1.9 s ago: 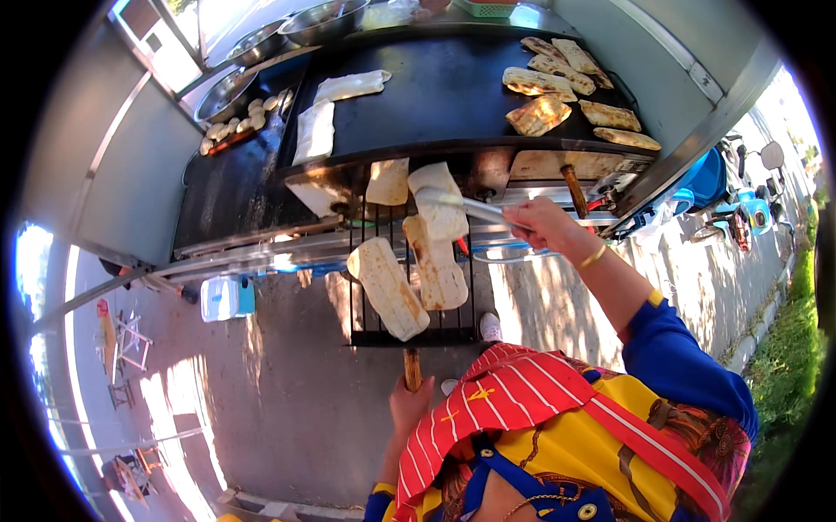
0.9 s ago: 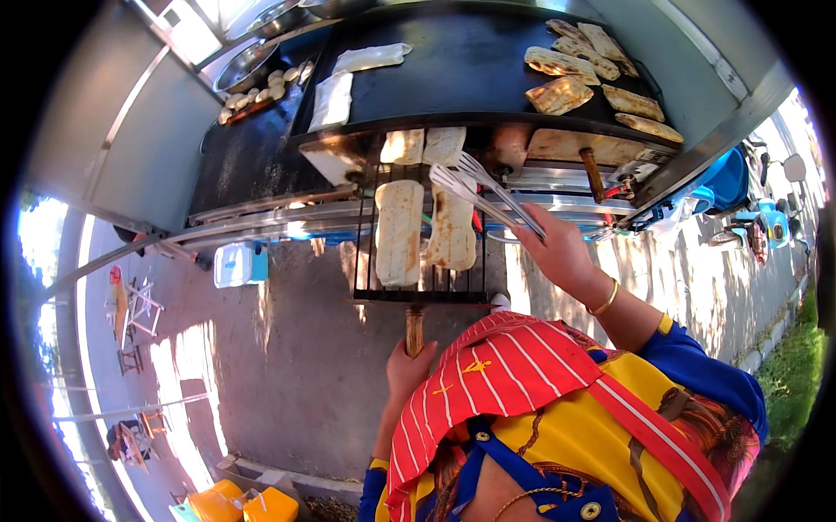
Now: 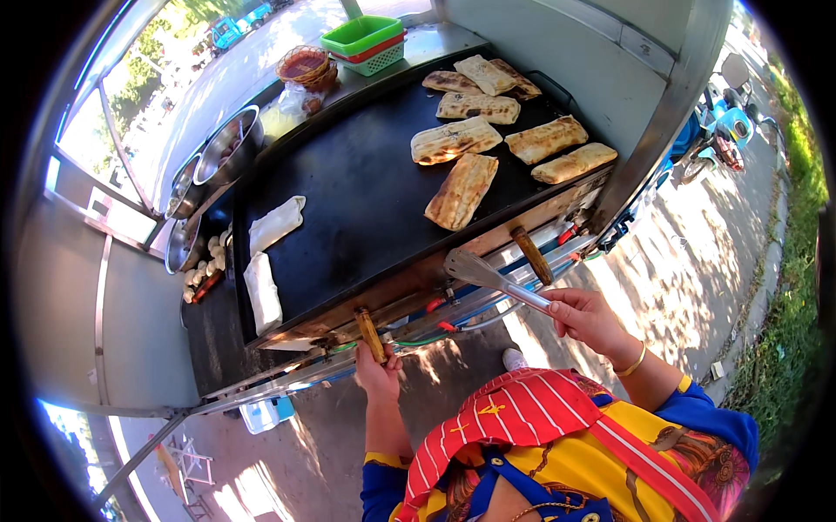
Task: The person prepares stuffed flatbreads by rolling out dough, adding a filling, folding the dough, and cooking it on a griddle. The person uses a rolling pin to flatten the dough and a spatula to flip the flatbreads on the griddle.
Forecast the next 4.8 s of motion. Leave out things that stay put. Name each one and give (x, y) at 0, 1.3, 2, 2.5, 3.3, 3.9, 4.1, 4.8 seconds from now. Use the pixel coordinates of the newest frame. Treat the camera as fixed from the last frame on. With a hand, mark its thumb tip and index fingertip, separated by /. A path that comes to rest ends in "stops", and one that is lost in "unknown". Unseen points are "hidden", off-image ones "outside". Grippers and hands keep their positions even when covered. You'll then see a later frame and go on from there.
metal tongs: (499, 281) (384, 338) (389, 338) stops
golden-brown flatbread: (461, 191) (461, 191) (473, 185) (427, 170) (429, 185) (416, 172) (414, 166) (417, 158)
pale ridged seeded flatbread: (455, 140) (455, 140) (455, 140) (451, 137) (406, 137) (407, 125) stops
left hand: (359, 341)/(372, 339) (329, 309)/(328, 297) (469, 218)/(451, 189) (396, 183)/(379, 162) (392, 195)/(405, 165) (394, 179)/(412, 160) (383, 173)/(395, 157) (417, 180)/(421, 169)
right hand: (549, 309)/(540, 299) (407, 316)/(404, 294) (499, 172)/(472, 162) (479, 137)/(486, 140) (438, 138)/(429, 129) (521, 102)/(524, 91) (517, 92)/(525, 82) (477, 93)/(493, 62)

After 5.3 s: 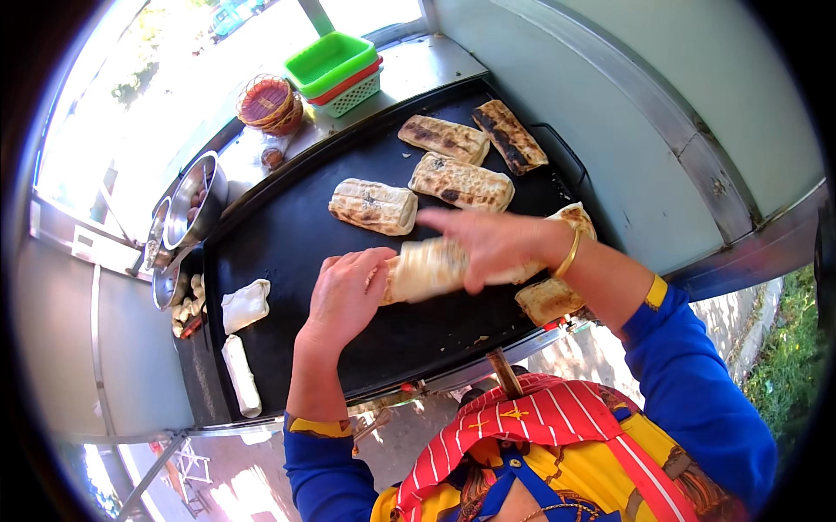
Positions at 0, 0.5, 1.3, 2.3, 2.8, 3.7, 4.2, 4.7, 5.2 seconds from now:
flatbread with dark spots: (461, 183) (461, 183) (461, 183) (461, 183) (461, 183) (450, 184) (460, 155) (457, 107) (440, 98)
mottled tan flatbread: (443, 138) (436, 137) (444, 223) (463, 234) (454, 232) (442, 222) (449, 216) (472, 188) (460, 202)
pale flatbread with black seeds: (438, 268) (456, 321) stops
flatbread with charred streak: (509, 136) (509, 136) (510, 137) (510, 153) (510, 153) (516, 227) stops
left hand: (384, 270)/(389, 256) (355, 310)/(358, 299) (390, 276)/(392, 259) (442, 259)/(439, 230) (431, 251)/(428, 227) (412, 247)/(412, 226) (428, 235)/(432, 212) (450, 194)/(454, 168) (339, 304)/(343, 287)
right hand: (473, 287)/(423, 219) (443, 133)/(447, 120) (510, 121)/(518, 117) (514, 152)/(515, 151) (526, 148)/(506, 129) (467, 200)/(474, 173) (478, 152)/(462, 126) (458, 87)/(451, 70) (445, 278)/(432, 255)

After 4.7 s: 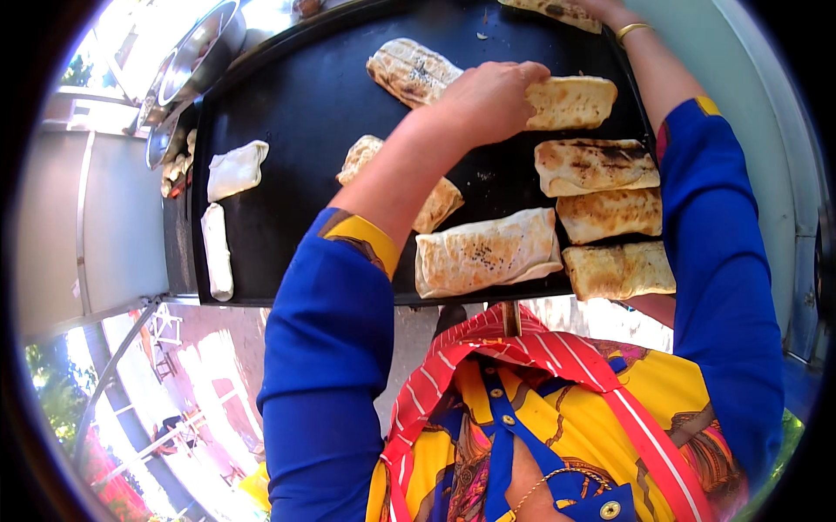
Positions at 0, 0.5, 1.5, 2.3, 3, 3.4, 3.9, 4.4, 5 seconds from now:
golden-brown flatbread: (402, 185) (402, 185) (402, 185) (406, 181) (474, 91) (580, 42) stops
pale ridged seeded flatbread: (414, 74) (414, 74) (414, 74) (414, 74) (414, 74) (414, 74) (414, 74) (419, 89) (582, 61)
flatbread with dark spots: (555, 10) outside stops
mottled tan flatbread: (562, 103) (547, 114) stops
pale flatbread with black seeds: (487, 253) (487, 253) (561, 20) stops
left hand: (528, 97)/(542, 71) (348, 189)/(358, 168) (305, 342)/(307, 332) (364, 200)/(397, 161) (430, 121)/(450, 56) (547, 47)/(557, 5) outside (301, 435)/(296, 412) (366, 308)/(378, 290)
right hand: outside (494, 196)/(485, 161) (569, 29)/outside (529, 88)/(516, 58) (625, 245)/(638, 181) (625, 286)/(638, 243) (517, 123)/(514, 96) (411, 109)/(427, 83) (577, 54)/(567, 22)

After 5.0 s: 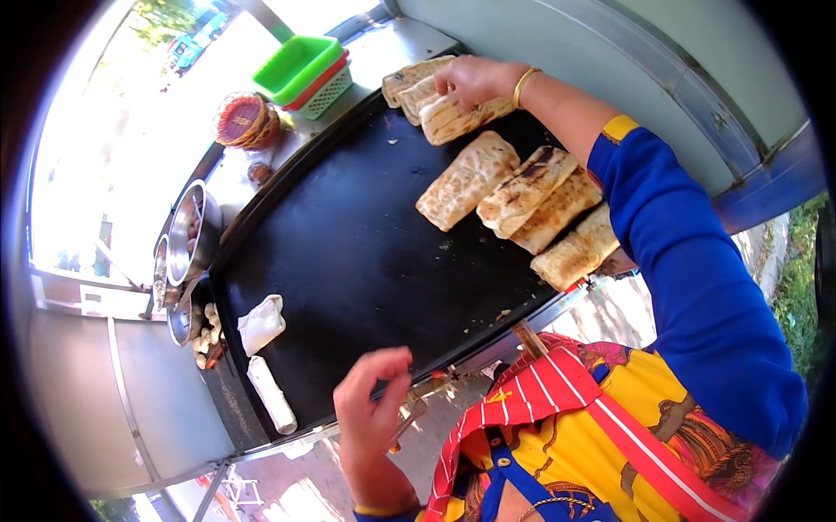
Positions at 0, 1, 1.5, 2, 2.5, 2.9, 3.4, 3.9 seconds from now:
mottled tan flatbread: (468, 180) (538, 158) (522, 159) (519, 153) (510, 149) (492, 155) (515, 184) (516, 183)
flatbread with charred streak: (526, 191) (526, 191) (526, 191) (512, 195) (499, 187) (493, 177) (536, 223) (553, 224)
browned flatbread: (558, 211) (558, 211) (558, 211) (517, 214) (515, 202) (505, 183) (550, 230) (565, 231)
left hand: (400, 376)/(401, 358) (529, 210)/(521, 147) (519, 207)/(560, 139) (494, 199)/(486, 133) (492, 204)/(489, 131) (483, 169)/(483, 131) (513, 188)/(500, 167) (522, 168)/(497, 167)
right hand: (462, 112)/(442, 91) (622, 295)/(626, 267) (601, 267)/(607, 238) (552, 200)/(520, 162) (543, 184)/(502, 160) (529, 161)/(493, 130) (586, 219)/(559, 203) (616, 228)/(596, 190)

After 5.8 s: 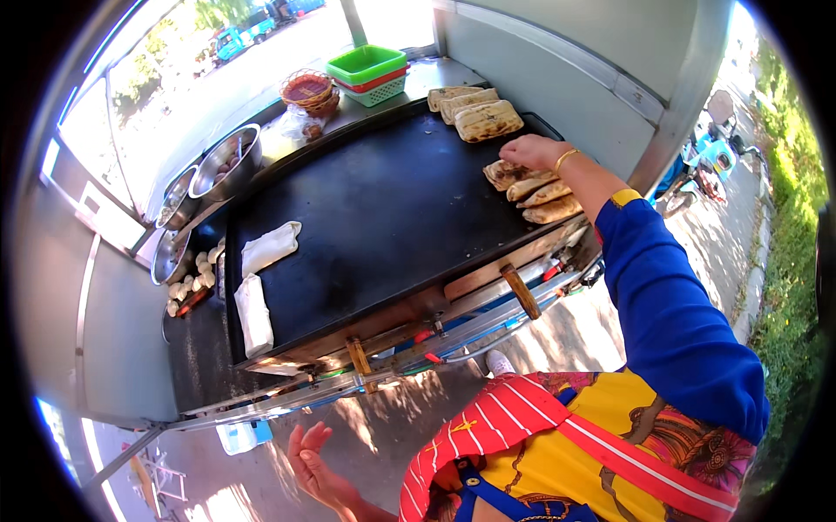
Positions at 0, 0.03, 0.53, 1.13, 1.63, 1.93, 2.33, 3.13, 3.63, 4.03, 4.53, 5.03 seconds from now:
mottled tan flatbread: (517, 170) (516, 171) (519, 180) (534, 168) (534, 168) (534, 168) (534, 168) (534, 168) hidden hidden hidden hidden
raw folded flatbread: (270, 247) (270, 247) (270, 247) (270, 247) (270, 247) (270, 247) (270, 247) (300, 253) (261, 220) (238, 228) stops
dough ball: hidden hidden hidden hidden hidden (206, 282) (206, 282) (206, 282) (206, 282) (206, 282) (218, 271) (177, 377)
left hand: (297, 451)/(295, 426) (297, 450)/(294, 426) (312, 439)/(308, 423) (283, 497)/(225, 507) outside (176, 475)/(153, 440) (164, 395)/(170, 380) (170, 340)/(179, 333) (178, 344)/(184, 338) (174, 361)/(178, 354) (183, 433)/(186, 429) (163, 363)/(174, 345)
right hand: (499, 155)/(507, 158) (500, 156)/(507, 159) (512, 158)/(533, 167) (305, 377)/(282, 362) (230, 434)/(202, 399) (251, 213)/(288, 190) (277, 204)/(311, 182) (304, 213)/(336, 208) (269, 223)/(285, 204) (194, 280)/(198, 274) (218, 272)/(218, 263) (161, 361)/(155, 349)

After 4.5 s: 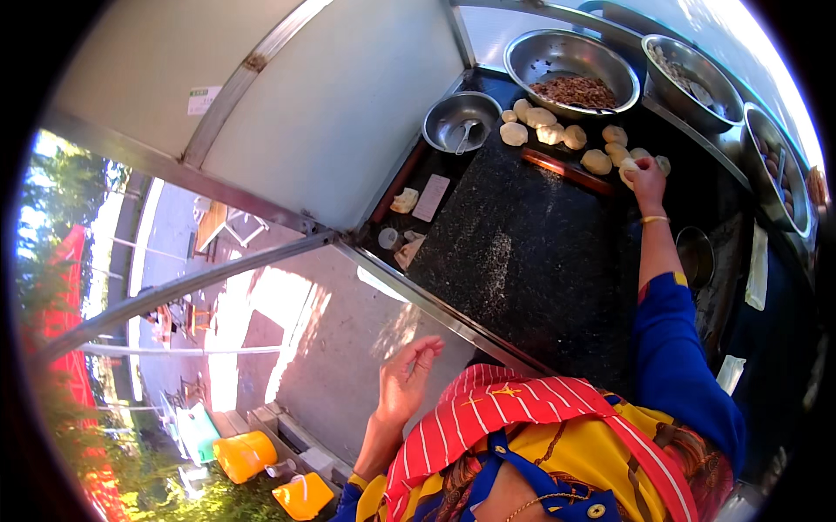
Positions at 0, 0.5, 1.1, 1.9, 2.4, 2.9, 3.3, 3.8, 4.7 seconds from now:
dough ball: (631, 172) (510, 271) (460, 263) (510, 254) (493, 241) (486, 247) (425, 238) (407, 239) (517, 254)
left hand: (430, 350)/(434, 339) (487, 211)/(548, 220) (448, 181)/(535, 192) (505, 256)/(524, 245) (482, 216)/(503, 222) (482, 234)/(499, 238) (423, 228)/(440, 232) (406, 231)/(421, 231) (520, 236)/(521, 215)
right hand: (626, 170)/(635, 163) (536, 246)/(539, 213) (517, 235)/(566, 202) (525, 252)/(535, 234) (672, 262)/(670, 262) (621, 255)/(602, 266) (551, 229)/(580, 209) (542, 218)/(567, 199) (561, 272)/(572, 262)

